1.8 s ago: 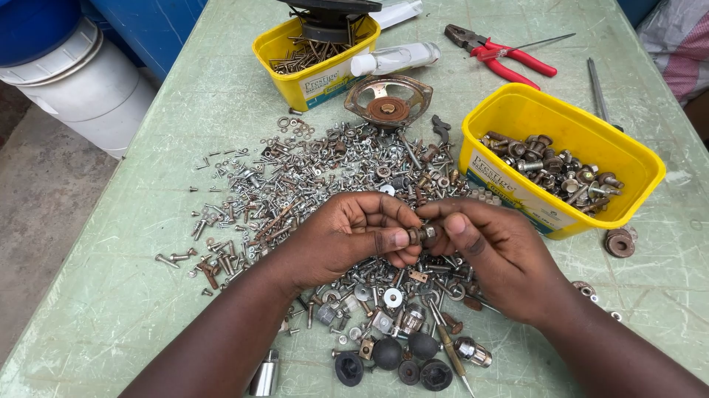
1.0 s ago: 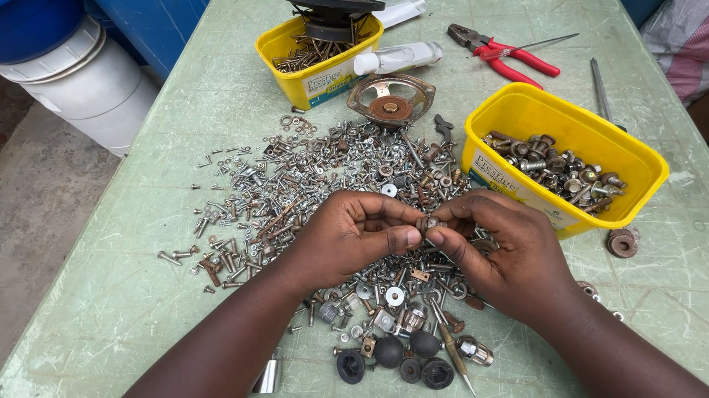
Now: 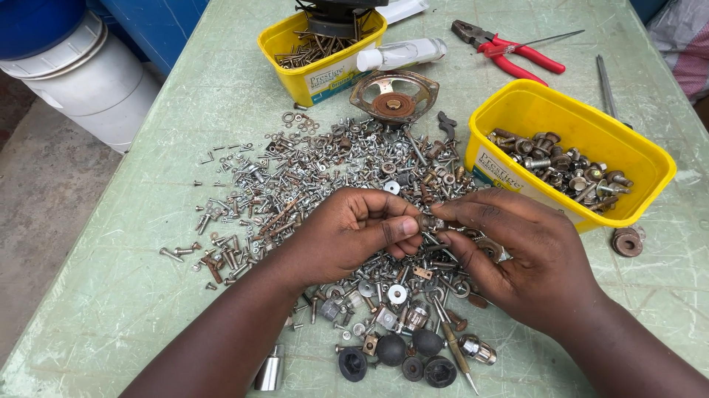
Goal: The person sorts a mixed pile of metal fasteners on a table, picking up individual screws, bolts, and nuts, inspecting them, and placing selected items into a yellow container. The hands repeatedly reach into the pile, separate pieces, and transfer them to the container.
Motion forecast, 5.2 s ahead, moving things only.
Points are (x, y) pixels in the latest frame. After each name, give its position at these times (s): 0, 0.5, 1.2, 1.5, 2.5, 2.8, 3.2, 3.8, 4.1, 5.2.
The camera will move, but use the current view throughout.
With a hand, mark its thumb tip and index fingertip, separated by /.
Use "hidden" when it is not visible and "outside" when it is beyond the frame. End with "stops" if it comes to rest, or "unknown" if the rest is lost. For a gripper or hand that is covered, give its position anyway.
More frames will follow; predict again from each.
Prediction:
steel hex nut: (430, 223) (436, 225) (434, 233) (435, 231) (454, 208) (443, 215) (442, 220) (437, 225) (435, 227) (423, 223)
rusty bolt with washer: (424, 223) (427, 225) (423, 234) (423, 232) (420, 206) (428, 216) (426, 219) (419, 227) (419, 229) (416, 220)
left hand: (412, 227)/(426, 222) (412, 226)/(423, 224) (416, 241)/(427, 234) (414, 239)/(426, 232) (407, 219)/(412, 202) (417, 225)/(419, 211) (414, 226)/(419, 213) (410, 238)/(414, 236) (410, 240)/(414, 236) (412, 229)/(419, 225)
right hand: (446, 239)/(437, 212) (446, 240)/(438, 213) (435, 250)/(426, 222) (431, 248)/(427, 219) (455, 227)/(454, 197) (442, 234)/(441, 206) (441, 232)/(444, 212) (438, 239)/(432, 217) (433, 243)/(432, 220) (428, 244)/(424, 218)

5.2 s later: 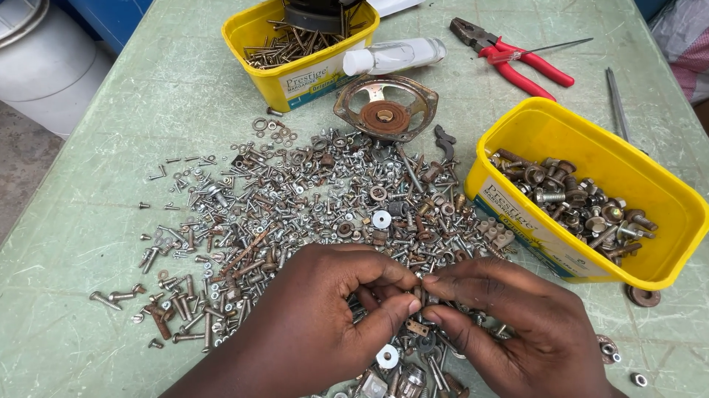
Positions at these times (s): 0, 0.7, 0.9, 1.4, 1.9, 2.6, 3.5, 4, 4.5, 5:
steel hex nut: (427, 290) (463, 274) (504, 250) hidden hidden hidden (420, 267) (418, 269) (417, 278) (421, 267)
rusty bolt with washer: (419, 291) (414, 281) (391, 253) hidden hidden hidden hidden hidden hidden hidden
short brass-coloured bolt: hidden hidden hidden hidden hidden (384, 248) (402, 277) (405, 273) (402, 283) (405, 271)
left hand: (415, 305)/(422, 296) (398, 298)/(403, 285) (374, 268)/(388, 253) (341, 235)/(366, 235) (339, 236)/(360, 233) (382, 269)/(382, 235) (406, 291)/(405, 264) (411, 291)/(403, 262) (406, 301)/(400, 273) (408, 287)/(400, 263)
right hand: (432, 319)/(428, 285) (466, 291)/(453, 265) (519, 265)/(498, 231) (453, 273)/(447, 255) (426, 214)/(419, 200) (437, 276)/(445, 267) (424, 286)/(426, 250) (424, 292)/(433, 252) (422, 298)/(433, 263) (426, 294)/(419, 253)

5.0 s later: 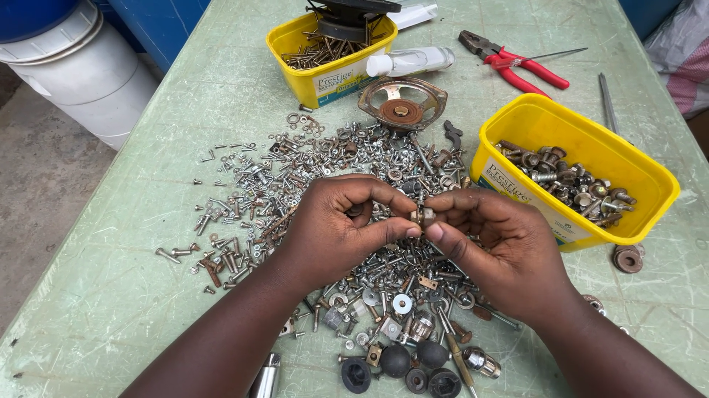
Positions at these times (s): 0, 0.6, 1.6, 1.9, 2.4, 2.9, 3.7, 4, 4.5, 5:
steel hex nut: (429, 214) (428, 221) (507, 161) (564, 137) (556, 145) (519, 160) hidden hidden outside (595, 57)
rusty bolt with washer: hidden hidden (318, 179) (286, 170) (213, 149) hidden hidden hidden hidden hidden
short brass-coloured bolt: (417, 216) (417, 221) (381, 171) (398, 215) hidden hidden hidden hidden hidden hidden
left hand: (418, 229)/(412, 209) (417, 232)/(415, 213) (377, 185)/(372, 168) (400, 226)/(399, 213) (162, 136)/(230, 130) (147, 232)/(148, 243) (362, 202)/(358, 202) (378, 215)/(375, 210) (377, 210)/(376, 204) (337, 248)/(357, 226)
right hand: (432, 234)/(427, 205) (430, 235)/(422, 209) (516, 174)/(504, 156) (563, 151)/(568, 128) (559, 157)/(557, 131) (514, 171)/(513, 148) (387, 284)/(370, 269) (403, 272)/(390, 249) outside (608, 58)/(592, 47)

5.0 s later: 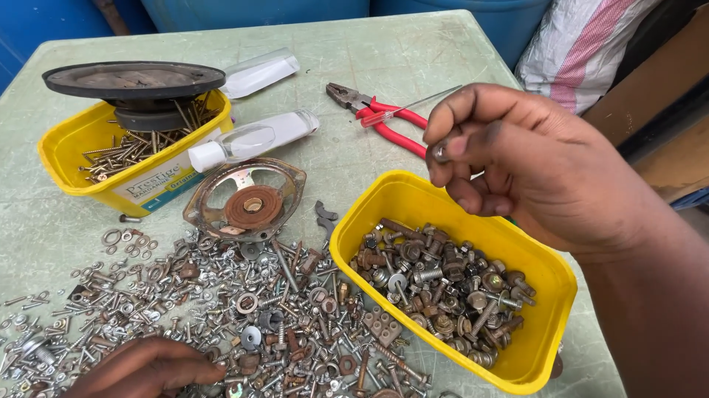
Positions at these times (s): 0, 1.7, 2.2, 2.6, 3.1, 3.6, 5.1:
steel hex nut: (441, 153) hidden hidden hidden hidden hidden outside
right hand: (455, 154)/(435, 141) (410, 267)/(415, 268) (466, 271)/(449, 269) (443, 304)/(454, 298) outside/(243, 390) outside/(291, 384) outside

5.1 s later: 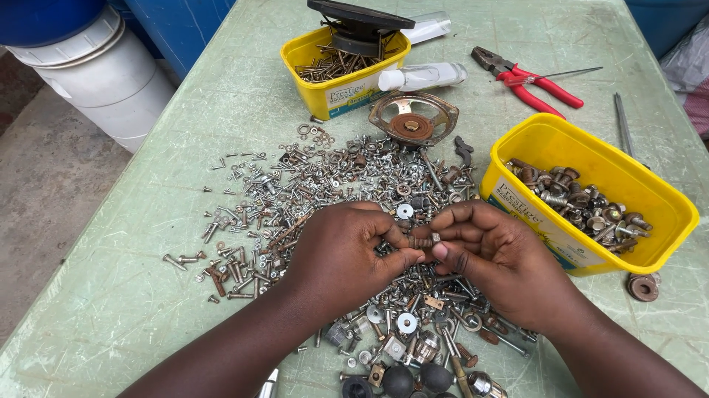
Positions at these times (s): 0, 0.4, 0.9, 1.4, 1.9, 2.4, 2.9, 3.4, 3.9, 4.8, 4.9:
steel hex nut: (435, 238) (427, 242) (423, 239) (426, 238) (438, 245) (592, 166) (649, 144) (633, 158) (630, 160) (588, 190) (593, 187)
dark rusty bolt: (419, 242) (414, 241) (413, 239) (418, 238) (421, 246) (514, 203) (605, 161) hidden hidden hidden hidden
thick silver bolt: (551, 200) (551, 200) (551, 200) (551, 200) (551, 200) (551, 200) (551, 200) (551, 200) (591, 165) (560, 173) (561, 173)
left hand: (422, 256)/(407, 251) (417, 253)/(401, 249) (422, 254)/(410, 250) (420, 254)/(417, 243) (421, 257)/(426, 247) (508, 214)/(498, 194) (602, 172)/(556, 183) (549, 210)/(536, 180) (593, 166)/(582, 167) (559, 175)/(550, 177) (558, 176)/(550, 179)
right hand: (437, 252)/(431, 229) (430, 256)/(428, 236) (429, 256)/(423, 232) (428, 249)/(424, 225) (440, 252)/(433, 233) (583, 182)/(575, 165) (656, 157)/(637, 144) (648, 169)/(623, 162) (636, 180)/(624, 158) (580, 200)/(599, 181) (587, 198)/(601, 175)

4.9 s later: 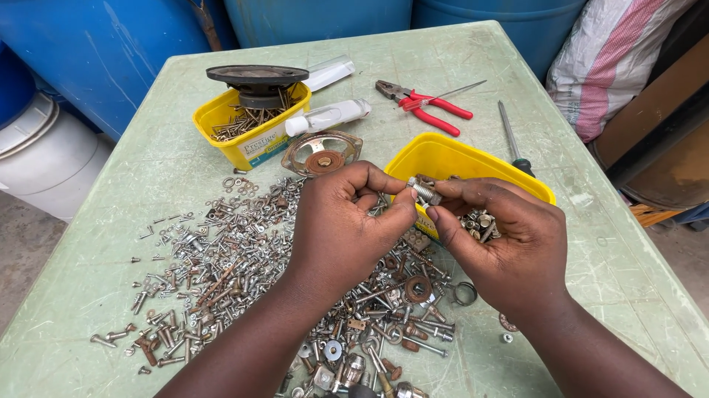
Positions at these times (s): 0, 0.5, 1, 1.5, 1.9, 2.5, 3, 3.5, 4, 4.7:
steel hex nut: (434, 199) (432, 204) (432, 206) (433, 211) (439, 207) (438, 214) (436, 216) (435, 212) (438, 218) (446, 216)
thick silver bolt: (421, 189) (420, 194) (418, 203) (418, 207) (422, 207) (425, 211) (422, 209) (423, 208) (427, 218) (438, 218)
left hand: (410, 194)/(404, 198) (410, 199)/(405, 201) (412, 205)/(406, 208) (409, 207)/(405, 212) (413, 207)/(407, 211) (417, 211)/(414, 215) (414, 206)/(407, 209) (413, 202)/(408, 204) (416, 202)/(400, 242) (429, 209)/(417, 244)
right hand: (432, 209)/(438, 188) (432, 214)/(435, 192) (427, 219)/(437, 191) (429, 223)/(439, 198) (432, 223)/(449, 210) (427, 231)/(444, 202) (427, 234)/(439, 202) (432, 228)/(440, 206) (438, 232)/(441, 208) (446, 229)/(441, 216)

